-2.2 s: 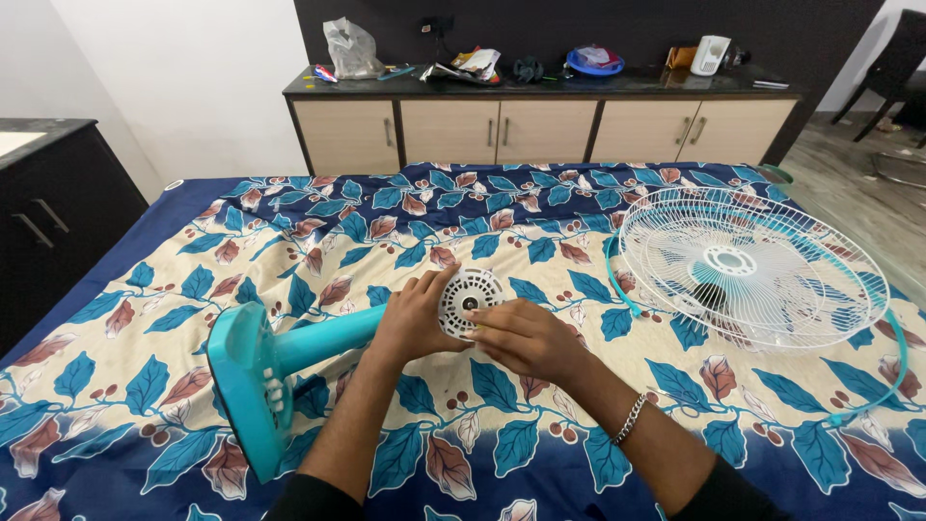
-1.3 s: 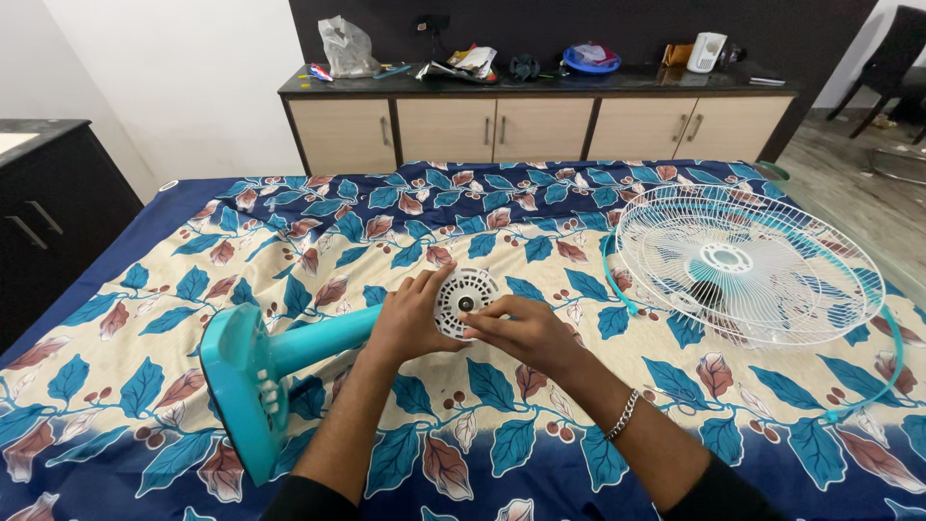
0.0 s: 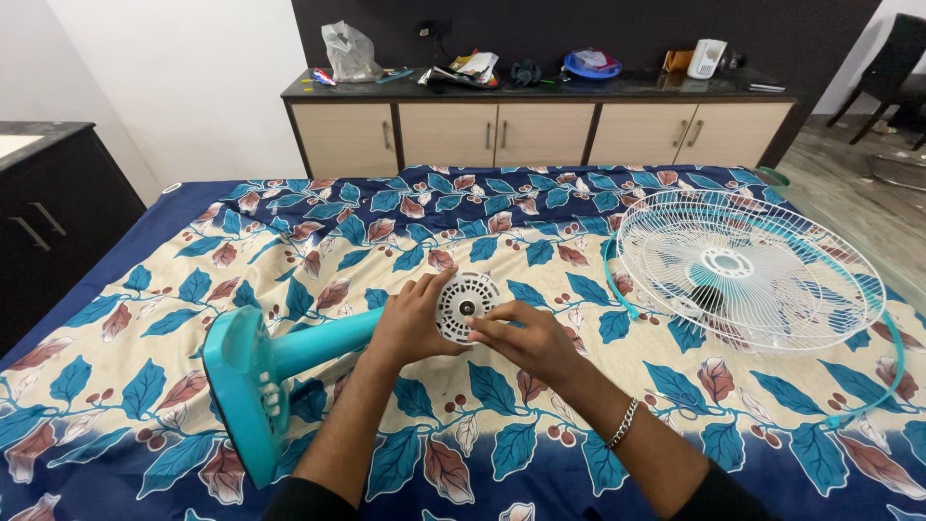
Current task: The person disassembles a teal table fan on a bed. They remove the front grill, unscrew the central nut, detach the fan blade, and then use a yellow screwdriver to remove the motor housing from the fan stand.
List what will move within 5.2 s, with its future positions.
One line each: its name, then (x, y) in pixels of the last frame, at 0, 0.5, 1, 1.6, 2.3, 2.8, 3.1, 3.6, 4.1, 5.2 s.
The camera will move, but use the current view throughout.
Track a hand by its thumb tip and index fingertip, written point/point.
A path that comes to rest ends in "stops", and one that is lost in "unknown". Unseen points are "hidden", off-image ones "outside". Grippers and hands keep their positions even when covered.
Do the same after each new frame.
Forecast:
right hand: (474, 345)/(468, 324) (480, 364)/(454, 346) (473, 347)/(465, 325) (472, 352)/(462, 331) (492, 344)/(471, 329) (473, 350)/(477, 360) (459, 339)/(476, 355) (460, 326)/(462, 335) (441, 348)/(460, 359) (460, 338)/(448, 319)

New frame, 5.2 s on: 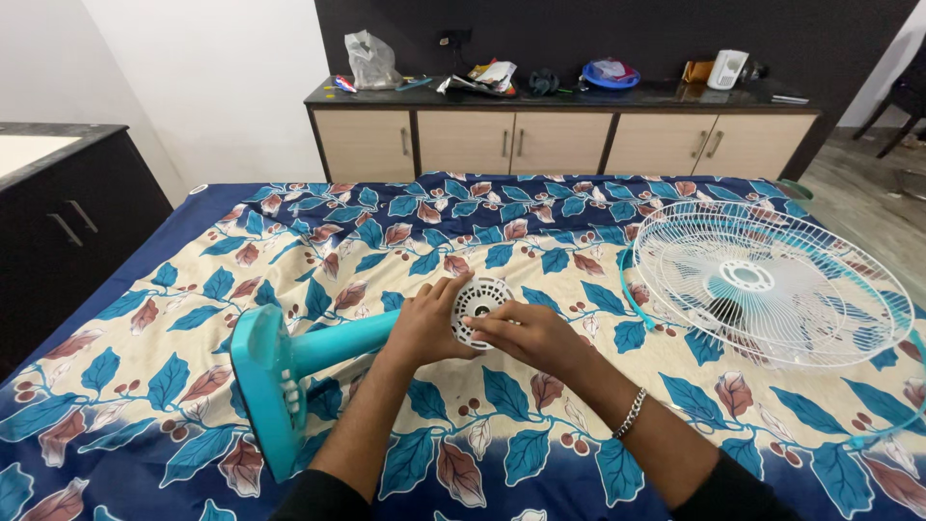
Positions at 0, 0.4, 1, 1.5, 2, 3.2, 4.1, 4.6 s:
left hand: (477, 354)/(469, 272) (480, 352)/(468, 271) (481, 351)/(469, 271) (480, 353)/(469, 271) (476, 354)/(468, 271) (482, 350)/(477, 285) (476, 346)/(459, 292) (477, 353)/(462, 289)
right hand: (481, 340)/(470, 322) (495, 354)/(476, 340) (500, 343)/(475, 324) (500, 348)/(481, 336) (499, 352)/(485, 340) (484, 341)/(472, 323) (495, 366)/(479, 354) (494, 354)/(484, 329)

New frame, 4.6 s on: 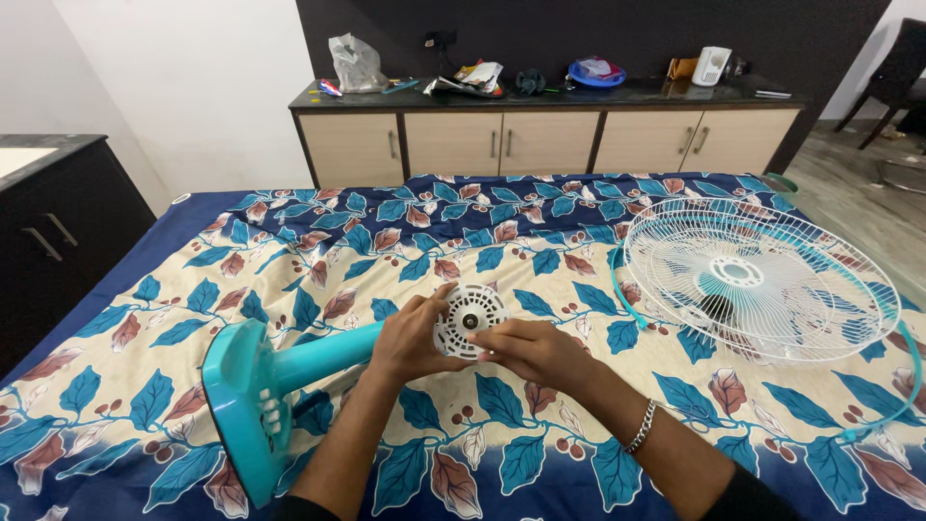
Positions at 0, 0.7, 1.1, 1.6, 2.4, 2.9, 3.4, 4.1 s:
left hand: (466, 364)/(449, 299) (467, 363)/(450, 285) stops
right hand: (483, 366)/(472, 342) (483, 361)/(475, 336) (469, 366)/(446, 344) (484, 344)/(467, 329) (468, 356)/(465, 335) (487, 360)/(458, 357) (472, 349)/(456, 327) (463, 363)/(451, 341)

